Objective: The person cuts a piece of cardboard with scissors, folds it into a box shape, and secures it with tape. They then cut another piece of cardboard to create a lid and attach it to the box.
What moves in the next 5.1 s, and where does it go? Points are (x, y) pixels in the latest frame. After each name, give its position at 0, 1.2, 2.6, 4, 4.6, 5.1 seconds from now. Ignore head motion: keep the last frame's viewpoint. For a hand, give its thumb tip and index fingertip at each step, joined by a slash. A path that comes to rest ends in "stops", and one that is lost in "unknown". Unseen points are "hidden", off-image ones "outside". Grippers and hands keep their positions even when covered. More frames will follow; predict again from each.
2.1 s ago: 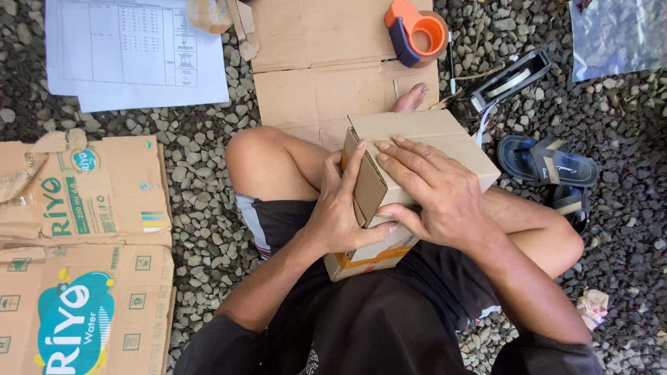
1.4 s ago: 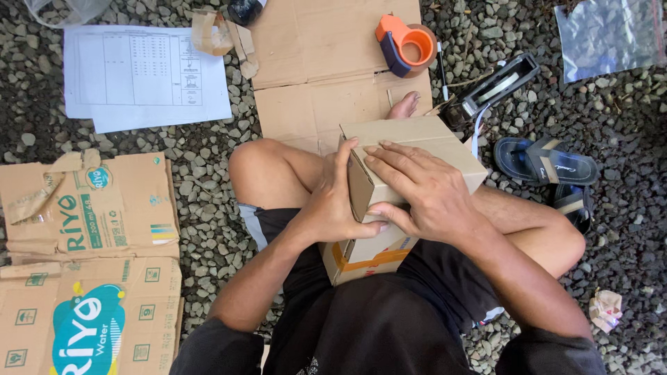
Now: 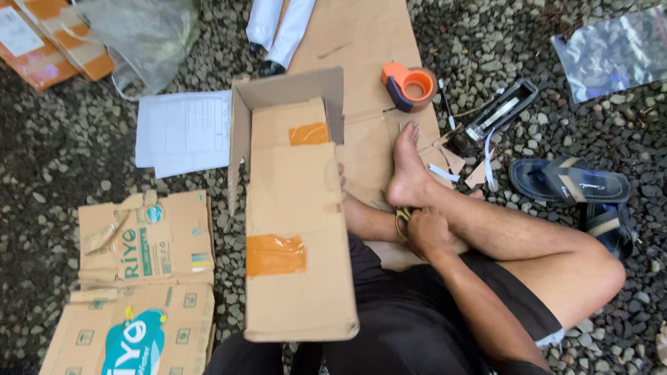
cardboard box with orange tape: (297, 224) (341, 237) (369, 222) (384, 260) (389, 252) (378, 179)
plain creased cardboard piece: (281, 92) (339, 117) (327, 133) (335, 165) (353, 164) (365, 95)
yellow-handled scissors: (403, 221) (452, 141) (512, 183) (410, 206) (420, 202) (418, 160)
left hand: (276, 178)/(290, 168) (350, 183)/(373, 164) (303, 162)/(331, 142) (317, 194)/(331, 173) (333, 191)/(339, 163) (351, 144)/(294, 66)
right hand: (403, 223)/(416, 216) (463, 169)/(479, 134) (495, 191)/(497, 192) (399, 220)/(423, 227) (413, 217)/(429, 223) (396, 161)/(412, 168)

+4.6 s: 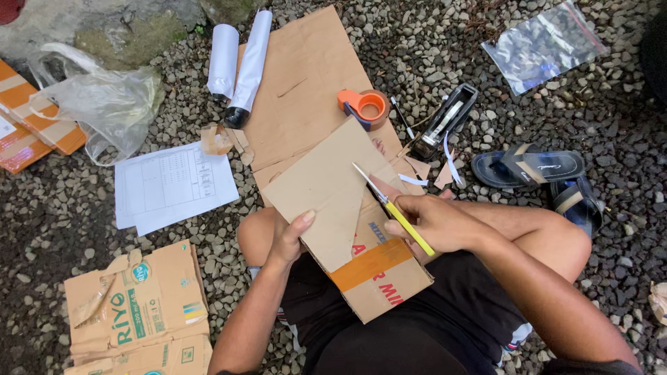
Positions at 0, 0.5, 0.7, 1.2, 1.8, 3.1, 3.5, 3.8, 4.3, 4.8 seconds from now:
cardboard box with orange tape: (375, 266) (350, 197) (335, 181) hidden hidden hidden hidden hidden hidden hidden
plain creased cardboard piece: (325, 187) (322, 123) (319, 105) (314, 148) (299, 139) (303, 117) (326, 132) (327, 146) (321, 144) (319, 145)
yellow-handled scissors: (394, 211) (384, 173) (377, 163) (388, 200) (403, 212) (461, 189) (408, 216) (404, 216) stops
left hand: (310, 216)/(313, 190) (318, 169)/(253, 109) (328, 154)/(263, 86) (307, 188)/(290, 160) (279, 170)/(271, 148) (283, 142)/(272, 114) (299, 156)/(290, 130) (303, 171)/(292, 141) (300, 179)/(281, 144) (301, 179)/(283, 145)
right hand: (389, 227)/(407, 230) (364, 177)/(381, 181) (353, 161)/(367, 169) (372, 206)/(389, 202) (395, 222)/(396, 219) (429, 202)/(434, 195) (399, 235)/(398, 222) (393, 229)/(392, 213) (390, 232)/(402, 225) (386, 228)/(405, 231)

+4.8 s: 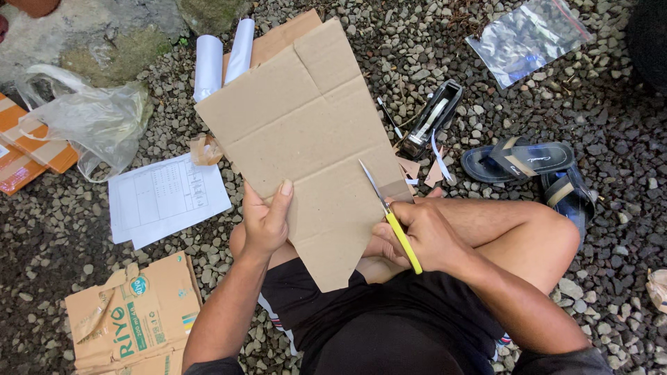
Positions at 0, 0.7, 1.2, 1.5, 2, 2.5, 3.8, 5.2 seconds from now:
plain creased cardboard piece: (304, 151) (306, 154) (287, 142) (291, 149) (297, 155) (315, 170) (319, 167) (330, 195)
yellow-handled scissors: (392, 219) (392, 216) (394, 235) (392, 228) (405, 239) (386, 212) (389, 201) (393, 206)
left hand: (287, 186)/(268, 153) (287, 183)/(290, 165) (266, 175)/(270, 154) (272, 175)/(274, 155) (277, 181)/(281, 167) (295, 194)/(302, 184) (305, 193)/(312, 189) (308, 192)/(313, 176)
right hand: (375, 230)/(395, 232) (379, 227)/(395, 225) (385, 244)/(391, 248) (387, 243)/(397, 244) (402, 258)/(399, 251) (376, 225)/(384, 223) (375, 211)/(397, 216) (377, 214)/(383, 220)

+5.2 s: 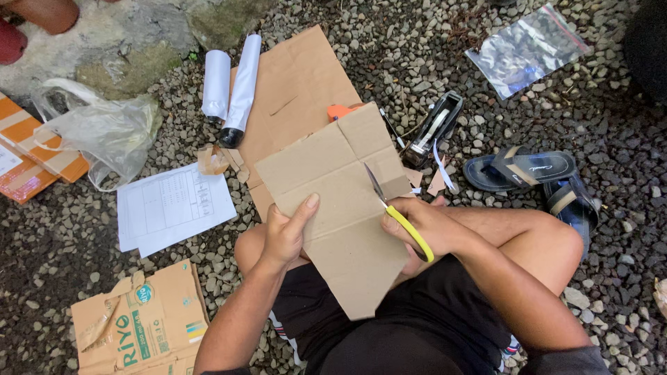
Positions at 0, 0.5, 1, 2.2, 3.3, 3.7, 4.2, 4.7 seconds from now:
plain creased cardboard piece: (333, 203) (333, 209) (337, 215) (313, 188) (335, 174) (341, 187) (349, 193) (325, 174)
yellow-handled scissors: (396, 214) (391, 214) (410, 192) (382, 213) stops
left hand: (312, 200)/(317, 185) (314, 209)/(320, 201) (324, 207)/(329, 196) (279, 171)/(262, 159) (283, 162)/(281, 141) (278, 166)/(261, 142) (290, 173)/(292, 160) (298, 184)/(289, 153)
right hand: (381, 222)/(386, 228) (376, 227)/(389, 229) (380, 210)/(391, 211) (353, 191)/(351, 185) (365, 173)/(372, 167) (377, 179)/(385, 165) (387, 192)/(392, 182) (353, 191)/(361, 179)

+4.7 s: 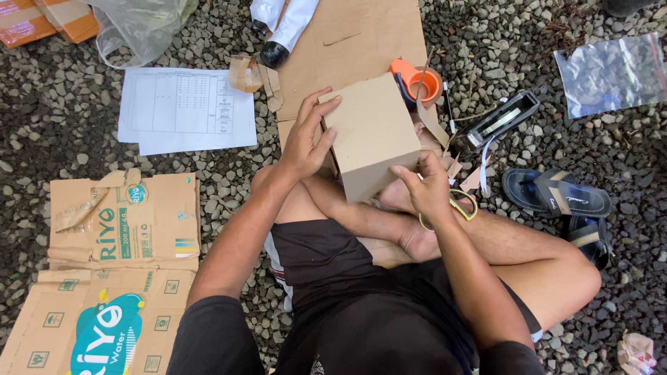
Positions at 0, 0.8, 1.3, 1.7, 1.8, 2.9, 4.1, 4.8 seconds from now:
cardboard box with orange tape: (333, 161) (365, 132) (362, 132) (366, 134) (366, 134) (356, 228) (353, 229) (365, 180)
plain creased cardboard piece: (370, 133) (367, 120) (362, 123) (367, 126) (366, 125) (351, 153) (347, 151) (308, 123)
yellow-handled scissors: (456, 205) (456, 205) (456, 205) (456, 205) (456, 205) (456, 205) (456, 205) (443, 197)
left hand: (341, 134)/(341, 96) (361, 175)/(339, 104) (359, 174)/(335, 110) (367, 176)/(323, 105) (367, 174)/(325, 106) (323, 170)/(329, 92) (318, 170)/(328, 104) (288, 161)/(277, 100)
right hand: (390, 161)/(402, 151) (395, 155)/(400, 125) (381, 136)/(408, 96) (388, 133)/(411, 98) (388, 133)/(411, 98) (360, 197)/(406, 128) (360, 198)/(399, 129) (406, 179)/(432, 146)

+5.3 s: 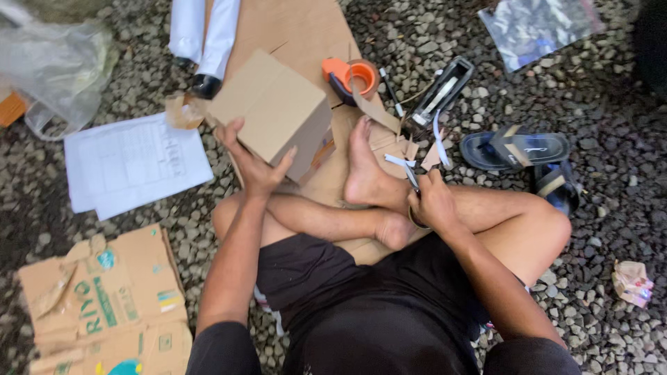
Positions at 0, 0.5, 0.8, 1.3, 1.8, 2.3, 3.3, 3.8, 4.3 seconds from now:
cardboard box with orange tape: (311, 154) (288, 152) (298, 157) (320, 155) (301, 152) (305, 152) (297, 154) (255, 227) (233, 238)
plain creased cardboard piece: (271, 109) (285, 139) (297, 147) (322, 147) (301, 137) (310, 135) (219, 133) (248, 84) (232, 104)
yellow-handled scissors: (414, 185) (497, 115) (476, 155) stops
orange and blue tape dispenser: (350, 79) (350, 79) (349, 76) (381, 33) (328, 96) (337, 96) (429, 121) (362, 115) (307, 120)
left hand: (297, 144)/(237, 111) (309, 176)/(257, 142) (319, 185)/(268, 153) (333, 186)/(292, 160) (329, 184)/(281, 132) (343, 179)/(255, 128) (235, 155)/(180, 98) (186, 156)/(199, 109) (184, 170)/(192, 126)
right hand: (405, 182)/(413, 169) (483, 108)/(512, 88) (351, 71)/(359, 66) (366, 49)/(374, 38) (322, 132)/(336, 106) (334, 126)/(347, 92) (409, 135)/(429, 123) (342, 122)/(352, 116) (306, 126)/(298, 110)

